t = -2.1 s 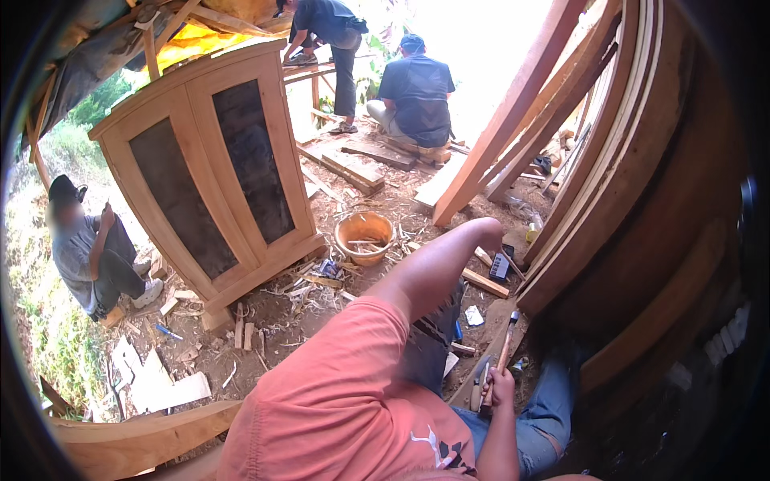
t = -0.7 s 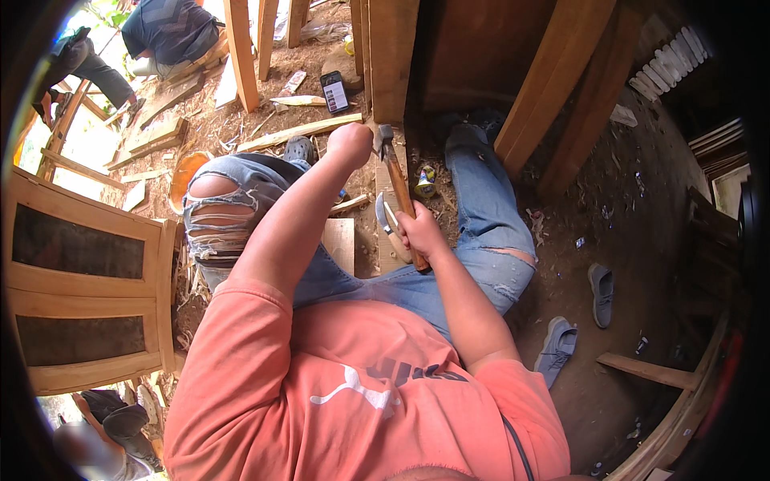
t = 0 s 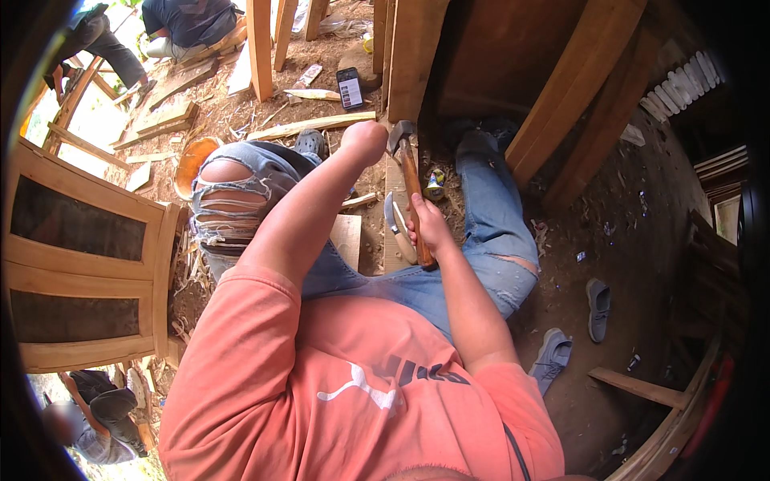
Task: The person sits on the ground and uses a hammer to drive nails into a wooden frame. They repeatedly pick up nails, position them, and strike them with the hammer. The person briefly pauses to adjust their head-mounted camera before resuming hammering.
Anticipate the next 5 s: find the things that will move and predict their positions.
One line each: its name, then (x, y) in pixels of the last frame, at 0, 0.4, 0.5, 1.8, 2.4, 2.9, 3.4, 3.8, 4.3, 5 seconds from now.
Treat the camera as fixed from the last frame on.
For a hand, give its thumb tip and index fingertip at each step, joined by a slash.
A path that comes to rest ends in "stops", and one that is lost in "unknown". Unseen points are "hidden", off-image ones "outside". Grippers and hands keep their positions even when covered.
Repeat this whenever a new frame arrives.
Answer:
right hand: (416, 192)/(409, 208) (412, 193)/(407, 208) (412, 194)/(408, 210) (410, 191)/(405, 207) (405, 192)/(400, 208) (406, 197)/(402, 211) (401, 192)/(398, 207) (409, 191)/(404, 209) (410, 192)/(405, 210) (404, 193)/(404, 210)

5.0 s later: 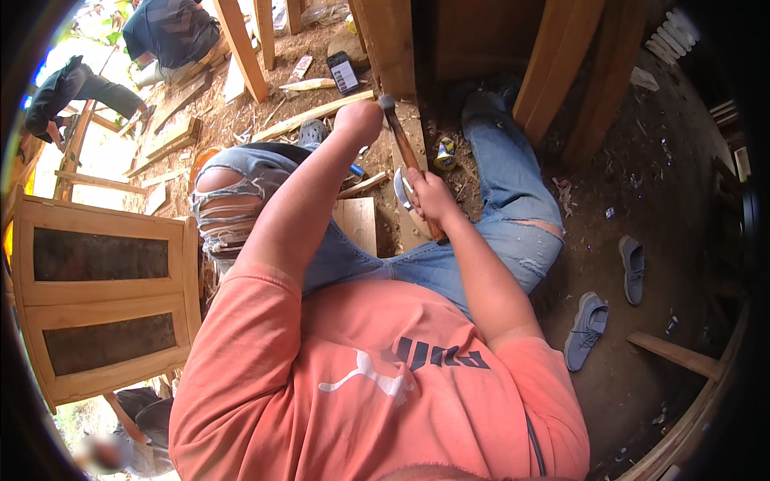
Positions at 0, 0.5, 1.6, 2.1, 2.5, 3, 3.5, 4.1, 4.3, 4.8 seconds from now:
wooden-handled hatchet: (409, 164) (408, 166) (423, 163) (417, 168) (413, 175) (453, 164) (422, 159) (463, 151) (462, 154) (441, 157)
thin wooden stick: (383, 127) (382, 131) (385, 127) (377, 130) (321, 75) (297, 99) (302, 91) (307, 92) (304, 88) (312, 87)
left hand: (367, 126)/(368, 128) (367, 129)/(368, 130) (368, 125)/(369, 125) (361, 124)/(361, 126) (297, 68)/(296, 68) (274, 102)/(271, 98) (281, 96)/(278, 92) (288, 95)/(286, 91) (286, 96)/(277, 95) (293, 95)/(290, 91)
right hand: (409, 169)/(412, 187) (409, 172)/(409, 190) (420, 166)/(420, 185) (415, 169)/(418, 187) (412, 173)/(414, 192) (447, 160)/(444, 178) (420, 171)/(421, 173) (452, 161)/(456, 167) (451, 160)/(454, 163) (435, 168)/(439, 170)

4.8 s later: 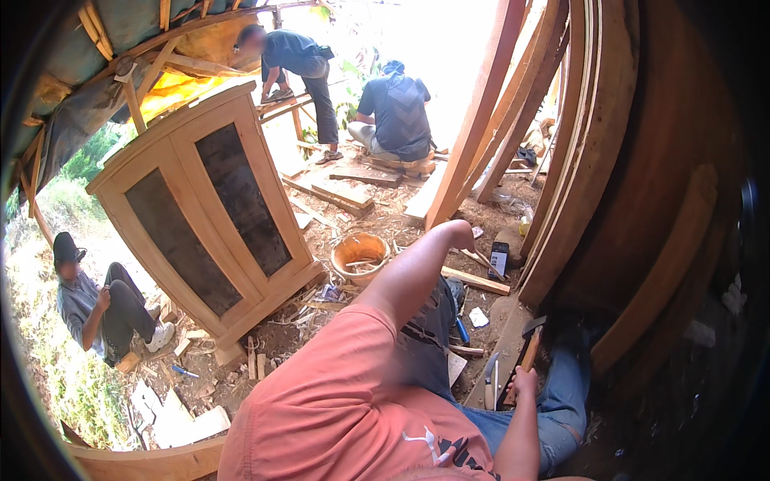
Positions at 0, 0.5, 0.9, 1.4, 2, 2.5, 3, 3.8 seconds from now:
wooden-handled hatchet: (527, 361) (529, 364) (544, 377) (547, 365) (535, 374) (533, 374) (540, 374) (544, 382)
right hand: (518, 366)/(519, 370) (523, 366)/(522, 371) (539, 388)/(542, 392) (542, 372)/(540, 375) (527, 383)/(530, 384) (525, 383)/(528, 384) (530, 386)/(537, 382) (535, 393)/(540, 386)

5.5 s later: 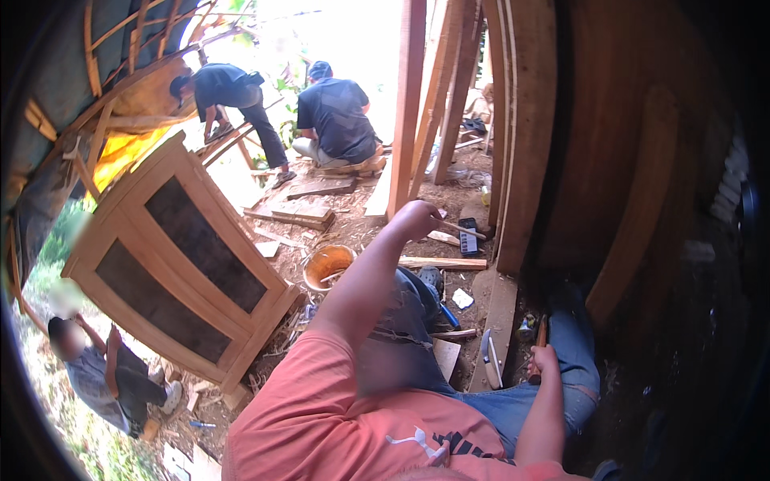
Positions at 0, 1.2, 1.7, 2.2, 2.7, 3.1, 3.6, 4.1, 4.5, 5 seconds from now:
wooden-handled hatchet: (540, 344) (544, 333) (520, 332) (514, 338) (517, 340) (512, 337) (504, 341) (506, 334) (509, 336) (503, 343)
thin wooden stick: (456, 227) (478, 256) (496, 305) stops
left hand: (442, 225)/(441, 222) (453, 266)/(453, 259) (486, 297)/(485, 297) (495, 301)/(495, 296) (501, 293)/(499, 291) stops
right hand: (533, 349)/(536, 350) (540, 325)/(538, 327) (517, 329)/(528, 321) (509, 335)/(523, 326) (513, 333)/(527, 324) (506, 330)/(516, 320) (504, 328)/(510, 314) (505, 325)/(511, 312) (507, 326)/(510, 313) (501, 331)/(506, 320)

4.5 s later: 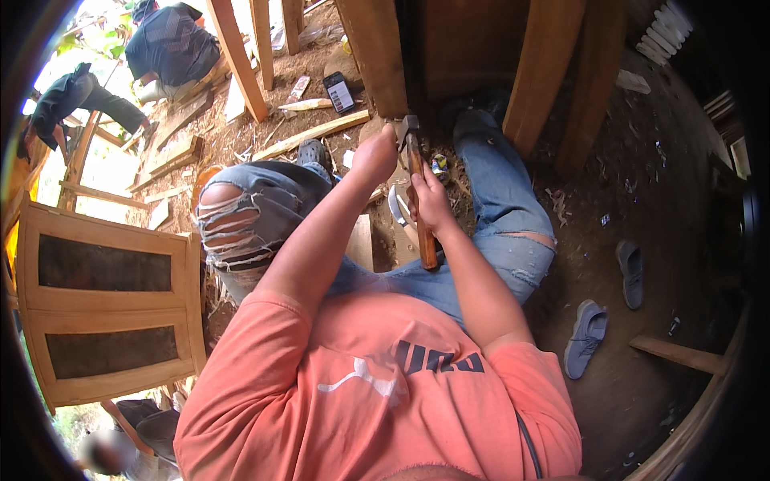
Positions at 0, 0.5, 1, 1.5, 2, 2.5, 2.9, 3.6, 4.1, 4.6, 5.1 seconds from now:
wooden-handled hatchet: (420, 189) (416, 198) (418, 198) (420, 194) (416, 193) (423, 197) (426, 204) (425, 199) (430, 207) stops
thin wooden stick: (398, 156) (394, 152) (398, 157) (397, 157) (396, 155) (402, 161) (404, 164) (407, 170) (402, 154) (408, 153) (409, 155)
right hand: (412, 177)/(412, 161) (408, 185)/(411, 170) (407, 187)/(410, 174) (411, 183)/(408, 182) (408, 185)/(406, 178) (412, 185)/(411, 182) (417, 187)/(415, 186) (415, 187)/(415, 187) (414, 199)/(418, 198) stops

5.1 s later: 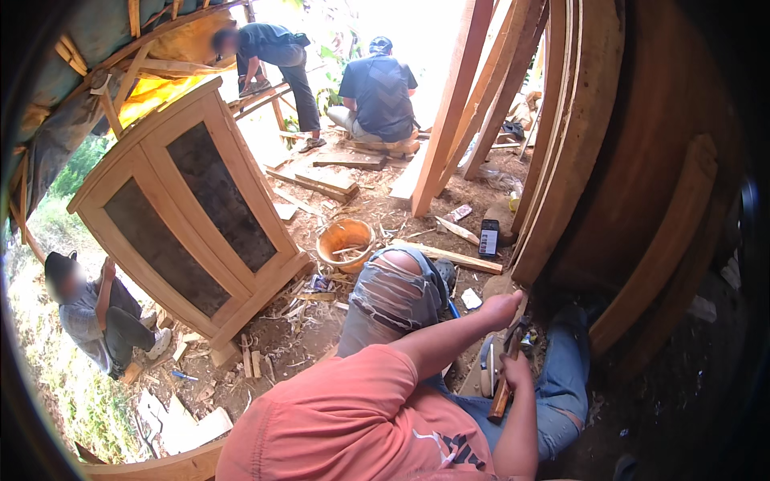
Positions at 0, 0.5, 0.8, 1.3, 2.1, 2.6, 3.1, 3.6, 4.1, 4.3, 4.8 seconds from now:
thin wooden stick: (517, 319) (519, 318) (519, 317) (514, 314) hidden hidden (451, 242) (452, 244) (447, 245) (456, 246) hidden
left hand: (510, 307)/(513, 302) (510, 307)/(514, 301) (512, 304)/(513, 301) (511, 300)/(510, 298) (507, 226)/(509, 216) (443, 215)/(443, 208) (451, 223)/(452, 217) (449, 225)/(450, 223) stops
right hand: (501, 355)/(506, 355) (502, 355)/(506, 354) (503, 356)/(507, 353) (503, 356)/(505, 356) (510, 357)/(512, 357) (518, 347)/(515, 351) stops

